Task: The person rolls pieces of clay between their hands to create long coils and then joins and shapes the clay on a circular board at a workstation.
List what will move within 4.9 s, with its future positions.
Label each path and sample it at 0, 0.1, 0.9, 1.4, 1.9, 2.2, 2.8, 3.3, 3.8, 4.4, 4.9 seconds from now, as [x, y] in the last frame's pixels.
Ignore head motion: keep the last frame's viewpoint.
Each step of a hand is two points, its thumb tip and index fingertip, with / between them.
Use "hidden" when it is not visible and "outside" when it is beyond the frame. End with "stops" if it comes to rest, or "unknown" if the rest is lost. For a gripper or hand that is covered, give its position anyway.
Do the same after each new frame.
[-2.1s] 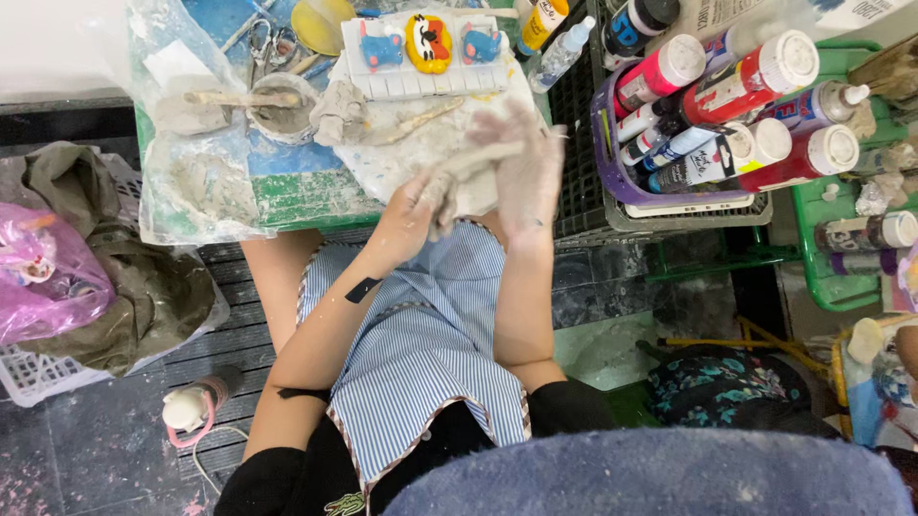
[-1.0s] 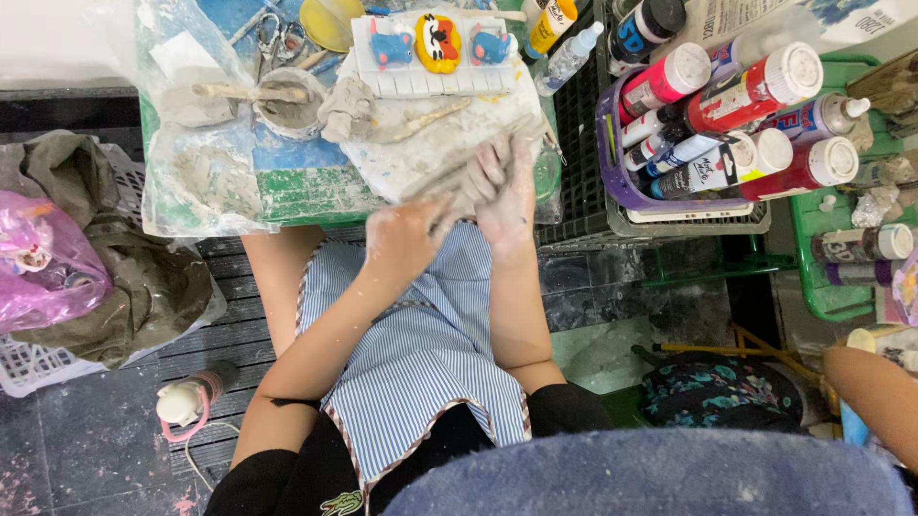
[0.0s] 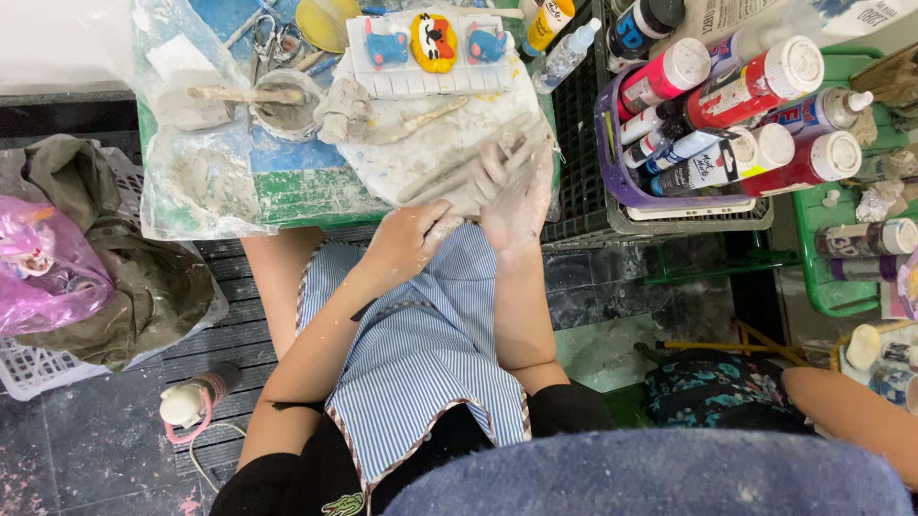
grey clay coil: [470, 198] [477, 190] [477, 190] [471, 164] [420, 175] [423, 174] [460, 189] [454, 183] [468, 205] [464, 191] [447, 189]
left hand: [459, 224]/[447, 220] [456, 222]/[445, 222] [473, 229]/[461, 201] [478, 204]/[479, 162] [386, 119]/[413, 121] [373, 126]/[376, 107] [424, 169]/[398, 114] [454, 178]/[448, 160] [474, 230]/[446, 219] [454, 200]/[444, 176] [444, 203]/[432, 153]
right hand: [546, 140]/[513, 146] [537, 148]/[512, 143] [529, 155]/[504, 127] [522, 178]/[510, 93] [461, 173]/[466, 125] [462, 210]/[461, 179] [499, 185]/[506, 167] [496, 150]/[463, 149] [553, 136]/[519, 173] [504, 152]/[474, 138] [551, 158]/[507, 194]

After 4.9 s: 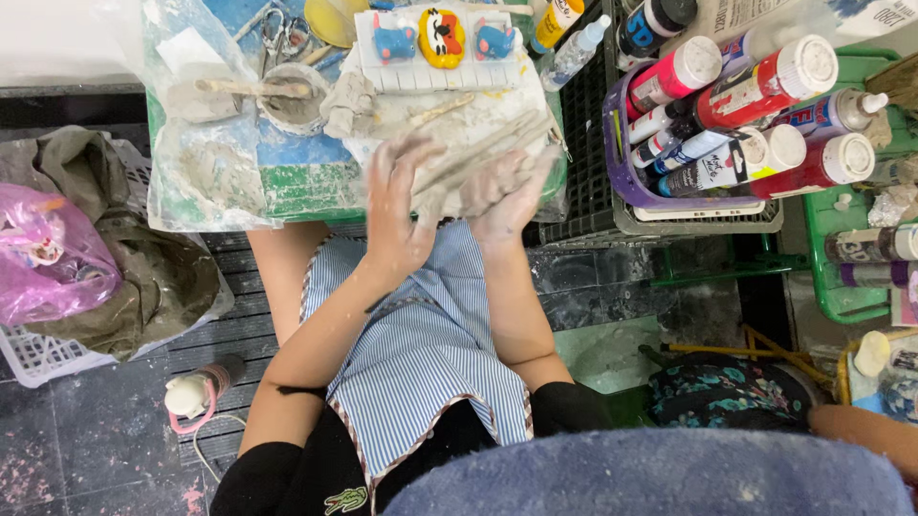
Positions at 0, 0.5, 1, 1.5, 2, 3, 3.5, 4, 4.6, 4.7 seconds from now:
grey clay coil: [452, 186] [461, 206] [478, 199] [454, 182] [493, 183] [447, 172] [482, 186] [482, 216] [472, 204] [474, 211]
left hand: [449, 199]/[437, 150] [442, 180]/[462, 110] [448, 186]/[468, 117] [433, 134]/[418, 78] [483, 215]/[491, 144] [384, 156]/[396, 119] [477, 211]/[476, 149] [464, 190]/[456, 125] [462, 180]/[456, 128] [468, 201]/[480, 135]
right hand: [556, 156]/[512, 191] [485, 171]/[523, 107] [528, 142]/[549, 96] [493, 163]/[482, 112] [508, 118]/[539, 66] [502, 168]/[493, 173] [512, 155]/[504, 94] [536, 191]/[516, 113] [565, 156]/[560, 91] [590, 150]/[583, 85]

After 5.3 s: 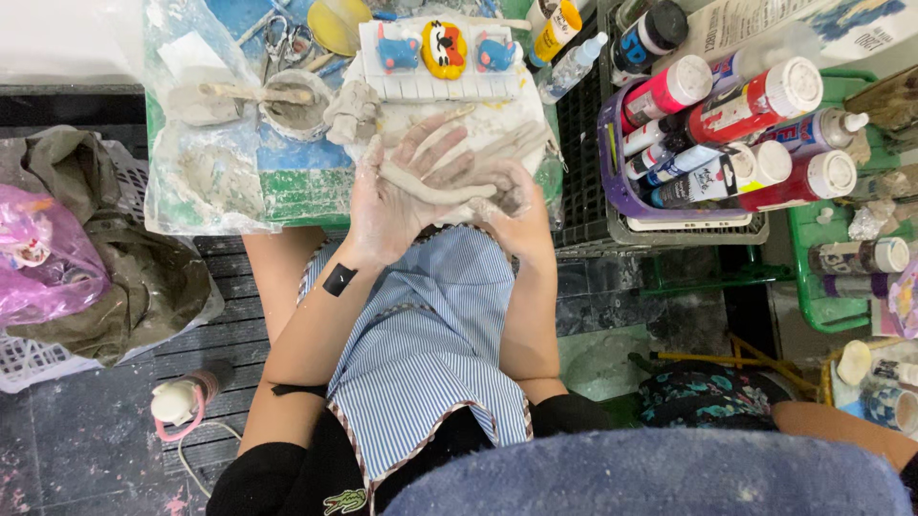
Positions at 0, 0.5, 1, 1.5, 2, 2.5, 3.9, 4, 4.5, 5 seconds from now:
grey clay coil: [435, 193] [496, 187] [490, 189] [440, 163] [483, 172] [428, 108] [472, 199] [463, 208] [463, 179] [431, 148]
left hand: [376, 137]/[445, 120] [462, 216]/[458, 181] [465, 199]/[480, 134] [404, 100]/[436, 31] [494, 176]/[485, 95] [411, 85]/[384, 48] [476, 152]/[448, 59] [475, 152]/[447, 60] [462, 177]/[497, 166] [382, 119]/[411, 126]
right hand: [472, 200]/[482, 164] [541, 165]/[531, 126] [533, 137]/[539, 65] [476, 135]/[482, 54] [549, 37]/[586, 1] [465, 154]/[441, 138] [538, 153]/[511, 88] [529, 147]/[510, 83] [566, 115]/[574, 60] [478, 179]/[469, 163]

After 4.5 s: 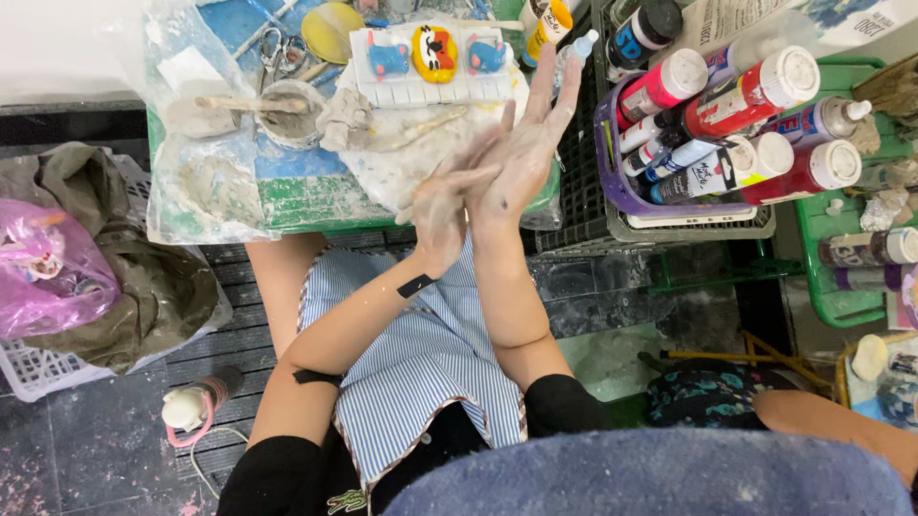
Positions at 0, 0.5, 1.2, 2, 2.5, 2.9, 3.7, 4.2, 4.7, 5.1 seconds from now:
grey clay coil: [459, 179] [427, 150] [463, 170] [485, 188] [484, 198] [467, 171] [438, 151] [457, 150] [457, 136] [456, 135]
left hand: [458, 178]/[493, 166] [377, 122]/[406, 128] [456, 188]/[448, 176] [455, 176]/[469, 124] [458, 178]/[476, 112] [454, 171]/[481, 110] [384, 119]/[404, 118] [403, 162]/[393, 138] [412, 174]/[408, 150] [404, 177]/[410, 154]
right hand: [558, 114]/[566, 59] [475, 180]/[466, 165] [512, 142]/[495, 117] [525, 157]/[484, 123] [519, 150]/[513, 79] [505, 165]/[498, 111] [475, 181]/[465, 167] [526, 148]/[526, 138] [522, 114]/[527, 101] [521, 115]/[522, 103]

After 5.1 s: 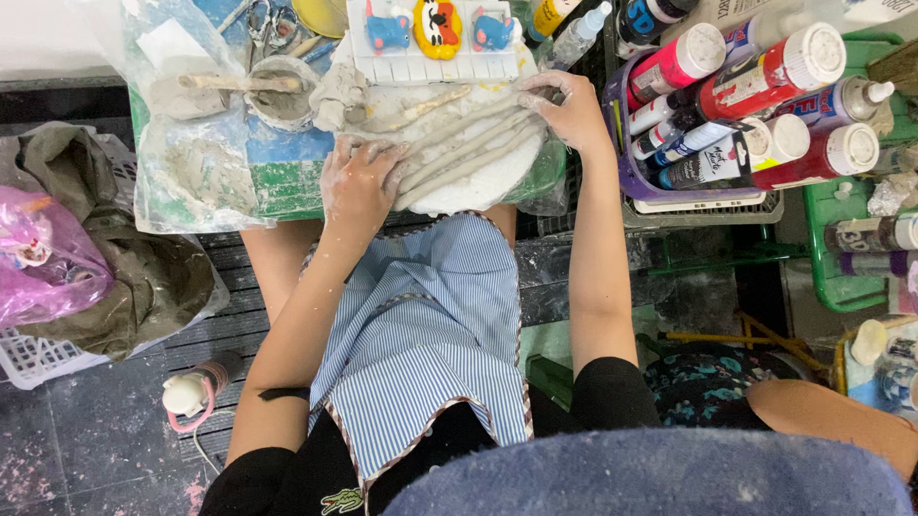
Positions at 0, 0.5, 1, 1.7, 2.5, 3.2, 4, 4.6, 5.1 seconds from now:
grey clay coil: [453, 125] [494, 112] [522, 110] [507, 96] [505, 101] [514, 95] [516, 92] [508, 88] [516, 103]
grey clay coil: [462, 145] [462, 145] [462, 145] [462, 145] [542, 78] [538, 85] [518, 115] stops
grey clay coil: [470, 163] [470, 163] [470, 163] [470, 163] [545, 103] [550, 101] [528, 130] stops
round white turntable board: [439, 115] [454, 111] [463, 109] [470, 94] [482, 74] [492, 68] [490, 60] [474, 75] [481, 87]
left hand: [398, 171]/[403, 146] [476, 144]/[480, 116] [521, 123]/[522, 92] [502, 125]/[520, 78] [506, 17]/[519, 16] [504, 9]/[504, 19] [507, 23]/[530, 9] [509, 155]/[504, 102] [522, 140]/[508, 87]
right hand: [522, 102]/[523, 90] [553, 126]/[561, 106] [552, 127]/[566, 112] [553, 107]/[560, 88] [550, 51]/[549, 2] [554, 47]/outside [562, 73]/[572, 43] [563, 83]/[567, 66] [540, 69]/[550, 54]

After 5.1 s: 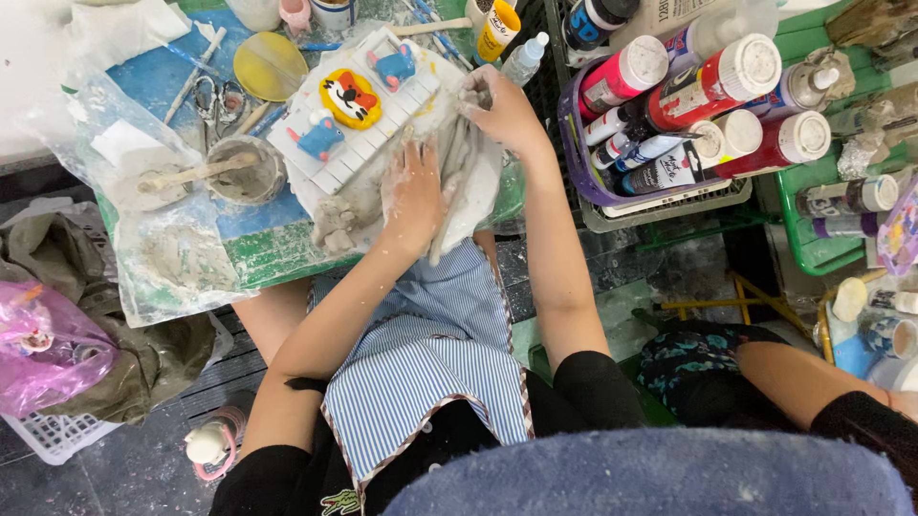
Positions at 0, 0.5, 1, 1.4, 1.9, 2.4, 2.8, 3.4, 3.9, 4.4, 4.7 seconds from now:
grey clay coil: [445, 143] [442, 151] [445, 151] [442, 154] [446, 152] [460, 151] [437, 179] [424, 150] [419, 156] [404, 161] [409, 161]
grey clay coil: [455, 161] [448, 168] [447, 171] [447, 172] [459, 156] [467, 158] [442, 184] [469, 138] [440, 172] [440, 172] [426, 191]
grey clay coil: [462, 183] [456, 186] [454, 186] [455, 182] [458, 180] [460, 184] [446, 200] [446, 201] [430, 214] [446, 211] [428, 226]
left hand: [454, 184]/[428, 134] [441, 173]/[424, 131] [445, 155]/[430, 143] [445, 144]/[440, 123] [455, 135]/[445, 107] [463, 180]/[460, 120] [432, 210]/[421, 178] [401, 184]/[395, 138] [401, 181]/[394, 140] [430, 214]/[421, 188] [395, 196]/[394, 165]
right hand: [461, 108]/[470, 91] [465, 107]/[472, 87] [472, 102]/[479, 88] [481, 119]/[480, 83] [484, 118]/[485, 83] [490, 129]/[496, 92] [455, 167]/[470, 154] [472, 164]/[487, 156] [421, 210]/[433, 182] [455, 228]/[454, 198] [447, 245]/[432, 218]

